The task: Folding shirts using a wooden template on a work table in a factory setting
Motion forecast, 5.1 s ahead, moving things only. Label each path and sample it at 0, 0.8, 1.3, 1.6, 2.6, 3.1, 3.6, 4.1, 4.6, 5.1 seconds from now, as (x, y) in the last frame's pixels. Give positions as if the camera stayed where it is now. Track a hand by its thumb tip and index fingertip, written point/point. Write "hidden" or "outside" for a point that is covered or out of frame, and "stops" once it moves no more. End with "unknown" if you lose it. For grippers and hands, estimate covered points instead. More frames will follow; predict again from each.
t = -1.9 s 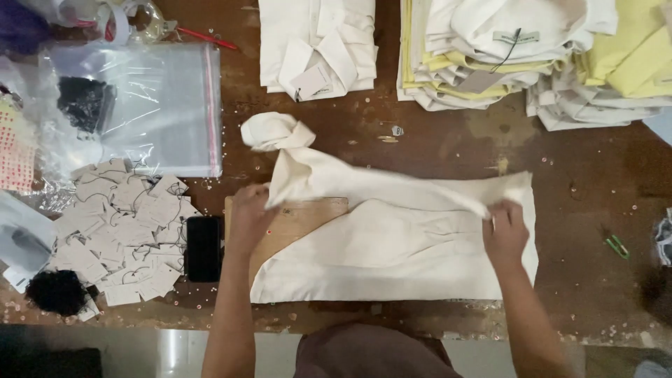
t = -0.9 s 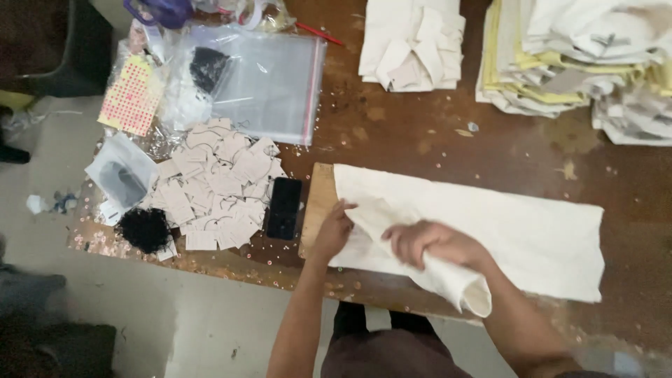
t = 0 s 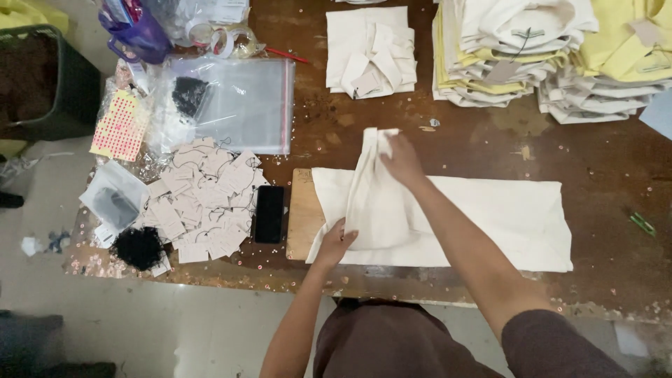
cream collared shirt: (436, 218) (431, 223) (414, 223) (401, 220) (368, 215) (360, 216) (373, 228) (372, 225) (372, 222) (355, 201)
wooden folding board: (302, 214) (302, 214) (302, 214) (302, 214) (302, 214) (309, 207) (427, 254) (426, 236) (503, 212) (489, 188)
left hand: (352, 229)/(344, 220) (439, 219)/(425, 208) (566, 280)/(558, 249) (514, 254)/(499, 252) (346, 256)/(343, 255) (307, 255)/(308, 262) (393, 305)/(391, 294) (398, 288)/(388, 289) (398, 278)/(395, 281) (332, 255)/(327, 256)
right hand: (380, 160)/(382, 137) (581, 210)/(588, 199) (549, 203)/(551, 186) (517, 187)/(505, 189) (334, 197)/(333, 199) (345, 183)/(350, 169) (406, 202)/(403, 203) (435, 253)/(436, 256) (560, 218)/(566, 218) (343, 253)/(341, 231)

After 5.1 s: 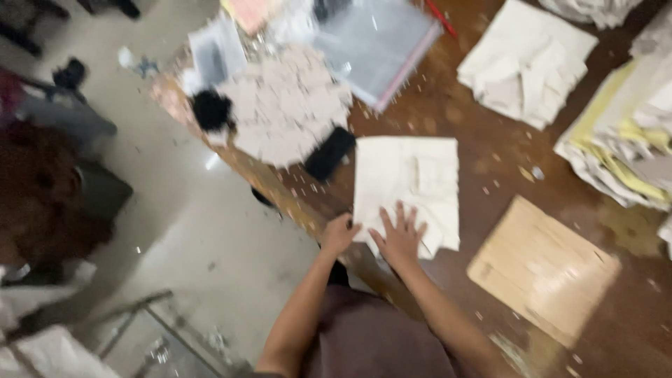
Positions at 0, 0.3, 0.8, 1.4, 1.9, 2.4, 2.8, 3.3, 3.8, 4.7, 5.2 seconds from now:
cream collared shirt: (407, 194) (402, 167) (402, 167) (402, 167) (403, 166) (397, 159) (398, 180) (402, 188) stops
paper hang tag with black string: hidden hidden hidden (332, 99) (387, 201) (419, 283) (430, 279) (418, 280) (412, 280) (400, 278) (397, 274)
left hand: (360, 225)/(354, 223) (306, 140)/(302, 136) (325, 102)/(321, 84) (331, 102)/(336, 94) (384, 198)/(388, 185) (386, 224)/(391, 216) (399, 244)/(399, 243) (402, 245)/(404, 244) (402, 227)/(401, 217) (407, 256)/(419, 246) (412, 255)/(417, 241)
right hand: (372, 230)/(382, 211) (361, 194)/(374, 177) (359, 184)/(372, 168) (363, 190)/(377, 171) (446, 218)/(439, 216) (420, 259)/(424, 249) (403, 247)/(400, 248) (398, 259)/(399, 249) (414, 270)/(413, 262) (414, 257)/(409, 255) (412, 258)/(406, 256)

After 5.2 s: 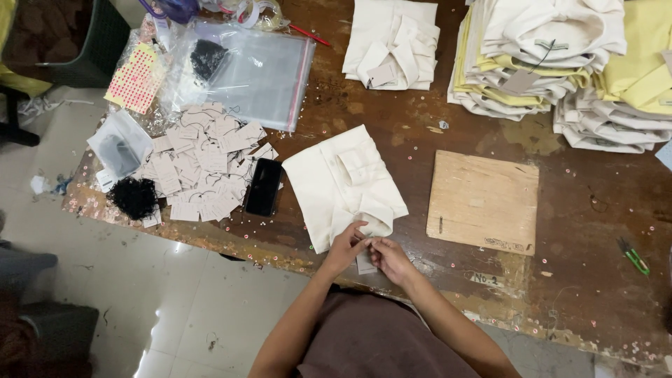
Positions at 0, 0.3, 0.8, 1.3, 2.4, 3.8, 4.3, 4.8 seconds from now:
cream collared shirt: (344, 187) (345, 188) (341, 186) (356, 202) outside hidden hidden hidden
paper hang tag with black string: (365, 264) (370, 258) (356, 190) (360, 217) (576, 6) hidden hidden hidden
left hand: (369, 240)/(368, 226) (358, 236)/(359, 228) (318, 223)/(305, 228) (349, 216)/(320, 204) outside outside outside outside
right hand: (373, 243)/(367, 244) (366, 250)/(381, 240) (359, 202)/(356, 188) (384, 188)/(397, 188) outside outside outside (307, 303)/(304, 294)

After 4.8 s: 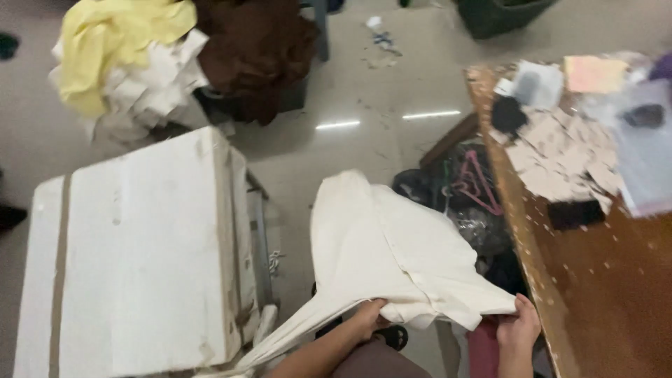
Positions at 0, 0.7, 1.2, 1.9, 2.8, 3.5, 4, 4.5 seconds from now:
cream collared shirt: (394, 252) outside outside outside outside outside outside outside
wooden folding board: outside outside outside outside hidden outside outside (583, 287)
left hand: (385, 297)/(390, 298) (495, 300)/(483, 285) outside (593, 292)/(601, 283) outside outside (634, 292)/(634, 283) (579, 248)/(578, 238)
right hand: (515, 300)/(518, 293) outside outside (630, 316)/(648, 308) outside outside outside (622, 337)/(633, 345)

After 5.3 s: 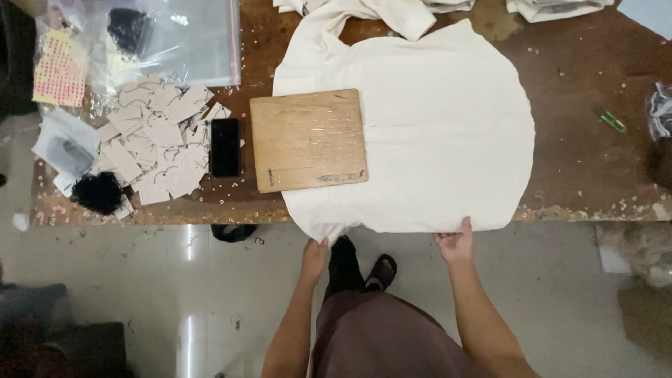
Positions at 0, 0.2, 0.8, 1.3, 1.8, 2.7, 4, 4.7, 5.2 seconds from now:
cream collared shirt: (404, 131) (408, 129) (400, 89) (378, 68) (396, 69) (416, 72) (376, 89) (395, 111) (410, 119)
left hand: (324, 237)/(323, 230) (313, 230)/(307, 226) (283, 182)/(268, 173) (313, 150)/(315, 157) (320, 163)/(310, 146) (305, 61)/(299, 61) (312, 122)/(323, 132) (372, 129)/(367, 112) (490, 124)/(493, 105)
right hand: (469, 218)/(455, 216) (474, 219)/(478, 219) (481, 165)/(489, 163) (331, 196)/(326, 165) (447, 101)/(435, 89) (478, 55)/(477, 48) (345, 47)/(344, 46) (390, 89)/(388, 73) (537, 83)/(539, 68)

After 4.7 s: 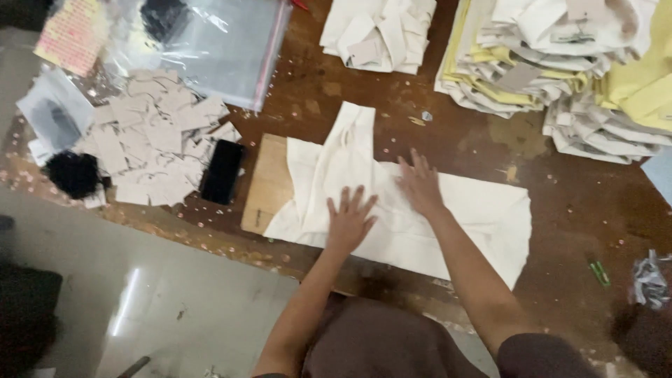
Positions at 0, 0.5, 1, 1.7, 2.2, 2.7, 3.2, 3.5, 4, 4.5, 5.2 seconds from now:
cream collared shirt: (399, 210) (407, 215) (405, 216) (380, 225) (346, 204) (304, 200) (305, 200) (319, 228) (330, 217) (333, 218) (294, 171)
wooden folding board: (268, 185) (268, 185) (268, 185) (268, 185) (268, 185) (268, 185) (345, 230) (374, 270) (382, 238) (496, 227) (451, 188)
left hand: (371, 217)/(371, 198) (485, 244)/(494, 227) (519, 300)/(514, 264) (435, 280)/(431, 275) (392, 261)/(397, 259) (264, 243)/(268, 244) (276, 271)/(276, 282) (324, 295)/(321, 289) (340, 274)/(328, 271) (337, 264)/(335, 282) (215, 165)/(212, 159)
right hand: (402, 180)/(405, 162) (541, 226)/(548, 210) (515, 220)/(522, 204) (492, 241)/(477, 230) (396, 217)/(392, 212) (281, 164)/(276, 150) (333, 167)/(329, 143) (355, 213)/(349, 211) (384, 246)/(386, 248) (526, 243)/(546, 238) (269, 203)/(282, 177)

